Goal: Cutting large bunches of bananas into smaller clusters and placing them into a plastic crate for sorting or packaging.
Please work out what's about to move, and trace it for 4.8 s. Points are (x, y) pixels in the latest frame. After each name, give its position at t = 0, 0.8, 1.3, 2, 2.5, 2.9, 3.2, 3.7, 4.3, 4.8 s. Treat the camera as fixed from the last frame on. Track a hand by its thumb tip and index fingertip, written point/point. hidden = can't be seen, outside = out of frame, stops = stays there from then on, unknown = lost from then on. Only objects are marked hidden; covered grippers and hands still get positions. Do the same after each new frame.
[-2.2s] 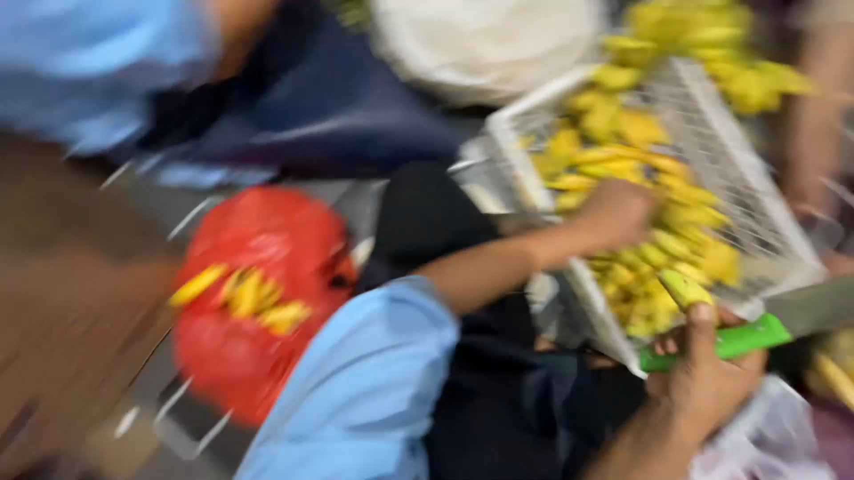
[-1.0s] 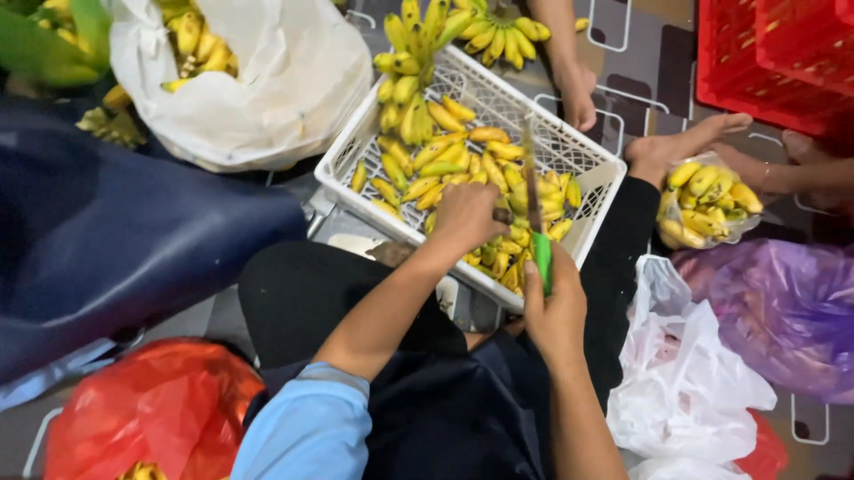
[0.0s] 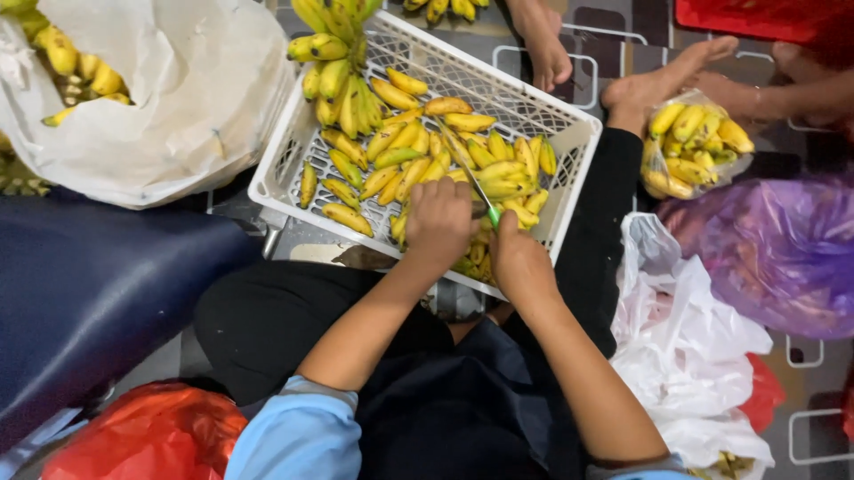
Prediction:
green-handled knife: (467, 173) (506, 200) (515, 221) (576, 195) (533, 191) (474, 180) (491, 169) (461, 173) (468, 205) (545, 145)
yellow banana bunch on stalk: (491, 207) (502, 222) (497, 222) (496, 204) (485, 194) (480, 199) (481, 198) (485, 203) (483, 196) (464, 195)
left hand: (473, 224)/(460, 194) (481, 244)/(475, 212) (481, 246)/(472, 216) (481, 232)/(455, 191) (469, 222)/(449, 187) (463, 230)/(444, 194) (461, 222)/(443, 184) (455, 227)/(438, 191) (448, 223)/(430, 187) (431, 219)/(413, 186)
right hand: (490, 234)/(505, 225) (505, 263)/(522, 242) (515, 273)/(532, 268) (565, 279)/(556, 262) (528, 267)/(549, 238) (483, 247)/(494, 233) (503, 245)/(515, 236) (473, 245)/(488, 239) (494, 270)/(498, 272) (540, 227)/(540, 227)

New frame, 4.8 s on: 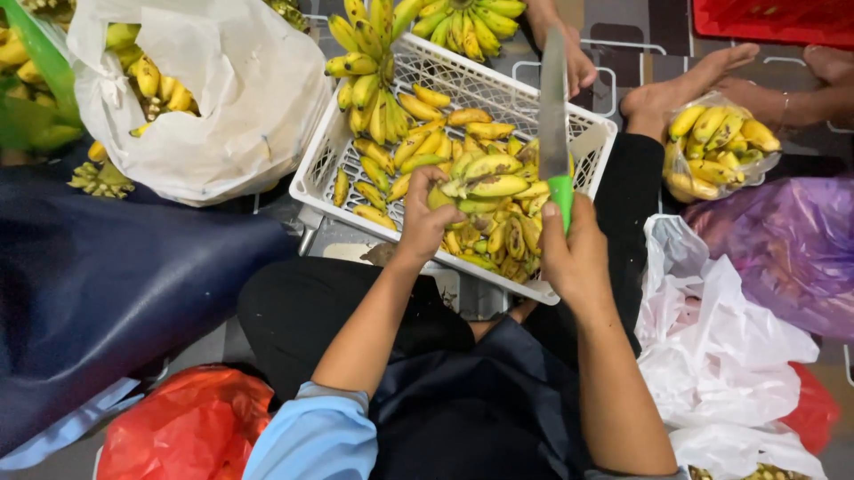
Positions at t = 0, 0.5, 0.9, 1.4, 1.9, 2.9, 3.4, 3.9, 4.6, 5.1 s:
green-handled knife: (555, 133) (455, 173) (661, 136) (515, 144) (472, 171) (539, 166) (545, 136) (583, 126) (465, 191) (474, 189)
yellow banana bunch on stalk: (483, 187) (478, 191) (470, 182) (466, 188) (455, 203) (472, 216) (500, 235) (496, 219) (466, 195) (482, 202)
left hand: (452, 209)/(436, 179) (447, 214)/(430, 185) (436, 210)/(421, 182) (426, 215)/(415, 186) (430, 209)/(420, 186) (447, 213)/(436, 199) (461, 241)/(451, 225) (454, 211)/(459, 202) (438, 189)/(427, 193) (452, 190)/(445, 192)
right hand: (552, 209)/(553, 212) (470, 238)/(484, 230) (558, 233)/(551, 224) (519, 220)/(510, 230) (485, 229)/(485, 229) (523, 227)/(525, 225) (517, 216)/(535, 197) (553, 200)/(554, 192) (486, 247)/(491, 219) (486, 249)/(499, 232)

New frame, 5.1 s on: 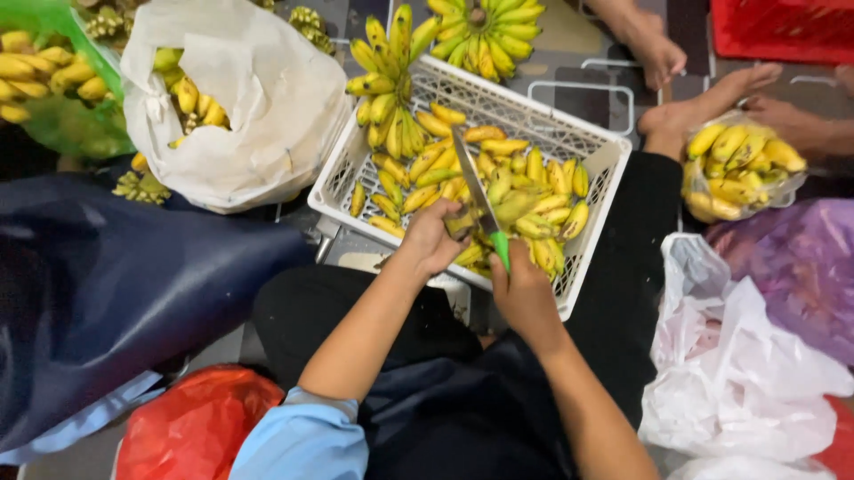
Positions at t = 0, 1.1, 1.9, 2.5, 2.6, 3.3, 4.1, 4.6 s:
green-handled knife: (480, 197) (585, 167) (428, 197) (437, 232) (390, 239) (586, 370) outside outside
yellow banana bunch on stalk: (491, 211) (489, 193) (405, 222) (407, 227) (403, 228) (553, 364) outside hidden
left hand: (462, 199)/(455, 201) (455, 193)/(441, 191) (360, 227)/(365, 240) (364, 234)/(367, 242) (362, 239)/(364, 246) (529, 350)/(538, 339) (524, 241)/(522, 211) (462, 217)/(462, 209)
right hand: (490, 256)/(504, 240) (547, 253)/(565, 239) (445, 272)/(459, 239) (431, 275)/(454, 255) (412, 285)/(426, 274) (546, 379)/(579, 361) outside outside

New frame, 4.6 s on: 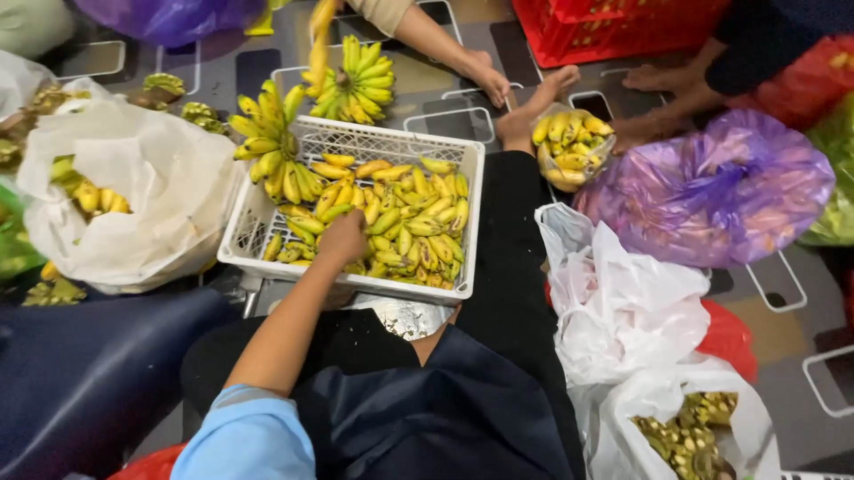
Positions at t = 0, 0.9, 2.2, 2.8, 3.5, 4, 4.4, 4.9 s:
green-handled knife: (648, 419) (435, 275) (461, 263) (439, 246) (428, 243) (449, 303) (488, 264) (414, 212)
yellow-green banana bunch on stalk: (276, 144) (276, 144) (272, 136) (247, 141) (251, 146) (256, 151) (338, 168) (359, 203)
left hand: (366, 235)/(365, 229) (467, 291)/(464, 283) (312, 158)/(300, 140) (286, 143)/(278, 132) unknown
right hand: (748, 419)/(794, 455) (483, 320)/(486, 307) (444, 262)/(454, 242) (452, 274)/(456, 250) (465, 282)/(463, 254) (456, 304)/(465, 281) (466, 302)/(466, 302) (420, 285)/(428, 249)

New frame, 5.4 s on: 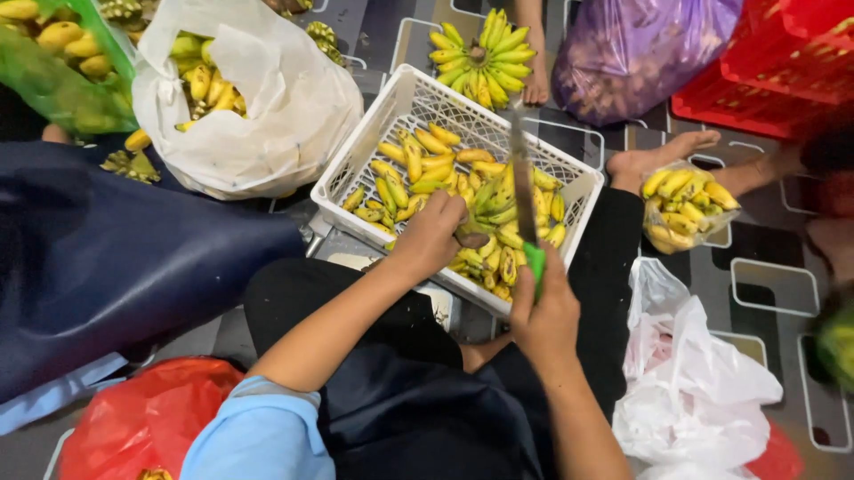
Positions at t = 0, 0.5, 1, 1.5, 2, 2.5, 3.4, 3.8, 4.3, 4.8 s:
green-handled knife: (524, 200) (508, 212) (482, 225) (577, 145) (541, 215) (516, 226) stops
yellow-green banana bunch on stalk: (491, 216) (484, 231) (469, 243) (481, 207) (432, 155) (398, 180) (399, 164) (400, 177) stops
small clear bag of bananas: (686, 207) (686, 207) (686, 207) (686, 207) (686, 207) (686, 207) (686, 207) (686, 207) (654, 191) (675, 190)
small yellow banana: hidden hidden hidden hidden (569, 136) (569, 136) (554, 166) (622, 139) (756, 208) (754, 202)
small spotted banana: hidden hidden hidden hidden (605, 149) (605, 149) (627, 144) (638, 142) (771, 225) (759, 218)
left hand: (471, 230)/(459, 221) (446, 254)/(455, 240) (442, 259)/(452, 243) (460, 220)/(453, 190) (445, 169)/(434, 148) (415, 157)/(400, 146) (409, 136)/(388, 112) (599, 130)/(606, 114) (640, 162)/(633, 162) (672, 171)/(639, 161)
right hand: (520, 270)/(539, 239) (508, 276)/(527, 251) (486, 278)/(495, 267) (605, 219)/(619, 185) (558, 237)/(555, 210) (596, 164)/(598, 156) (549, 180)/(542, 173) (620, 150)/(634, 135) (745, 221)/(760, 209) (745, 208)/(754, 202)

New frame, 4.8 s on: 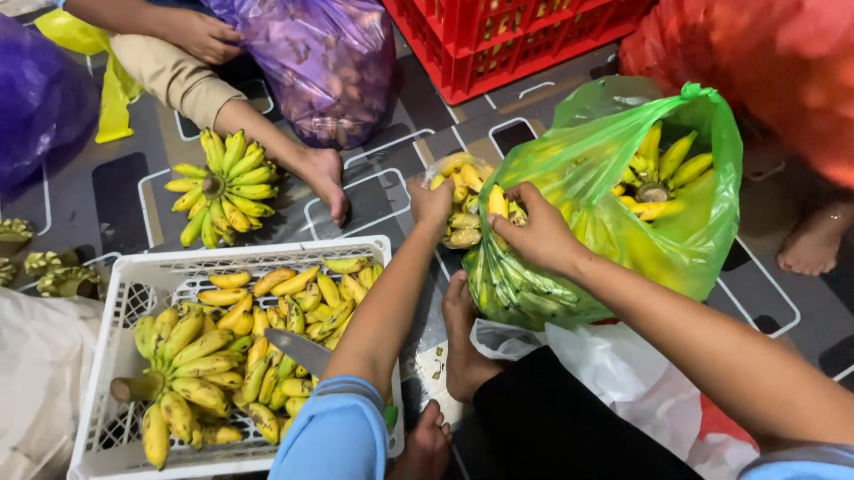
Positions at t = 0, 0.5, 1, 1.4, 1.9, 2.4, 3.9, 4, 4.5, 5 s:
green-handled knife: (304, 352) (304, 352) (304, 352) (304, 352) (304, 352) (304, 352) (174, 396) (180, 389) (230, 356) (245, 350)
yellow-green banana bunch on stalk: (180, 376) (180, 376) (180, 376) (180, 376) (180, 376) (180, 376) (208, 341) (216, 337) (239, 344) (266, 346)
small clear bag of bananas: (460, 200) (419, 220) (431, 222) (438, 223) (440, 227) (414, 231) (351, 280) stops
small yellow banana: (498, 203) (440, 240) hidden hidden hidden hidden hidden hidden hidden hidden
left hand: (450, 181)/(423, 183) (407, 235)/(410, 238) (409, 238)/(414, 240) (411, 233)/(415, 234) (421, 236)/(427, 238) (423, 273)/(403, 243) (155, 399)/(128, 396) (169, 401)/(147, 398) (192, 400)/(179, 414) (234, 403)/(202, 390)
right hand: (489, 219)/(503, 199) (433, 256)/(443, 229) (422, 232)/(435, 225) (434, 219)/(438, 215) (445, 210)/(459, 204) (443, 227)/(457, 214) (207, 450)/(219, 406) (219, 445)/(227, 405) (260, 409)/(276, 376) (274, 402)/(289, 372)

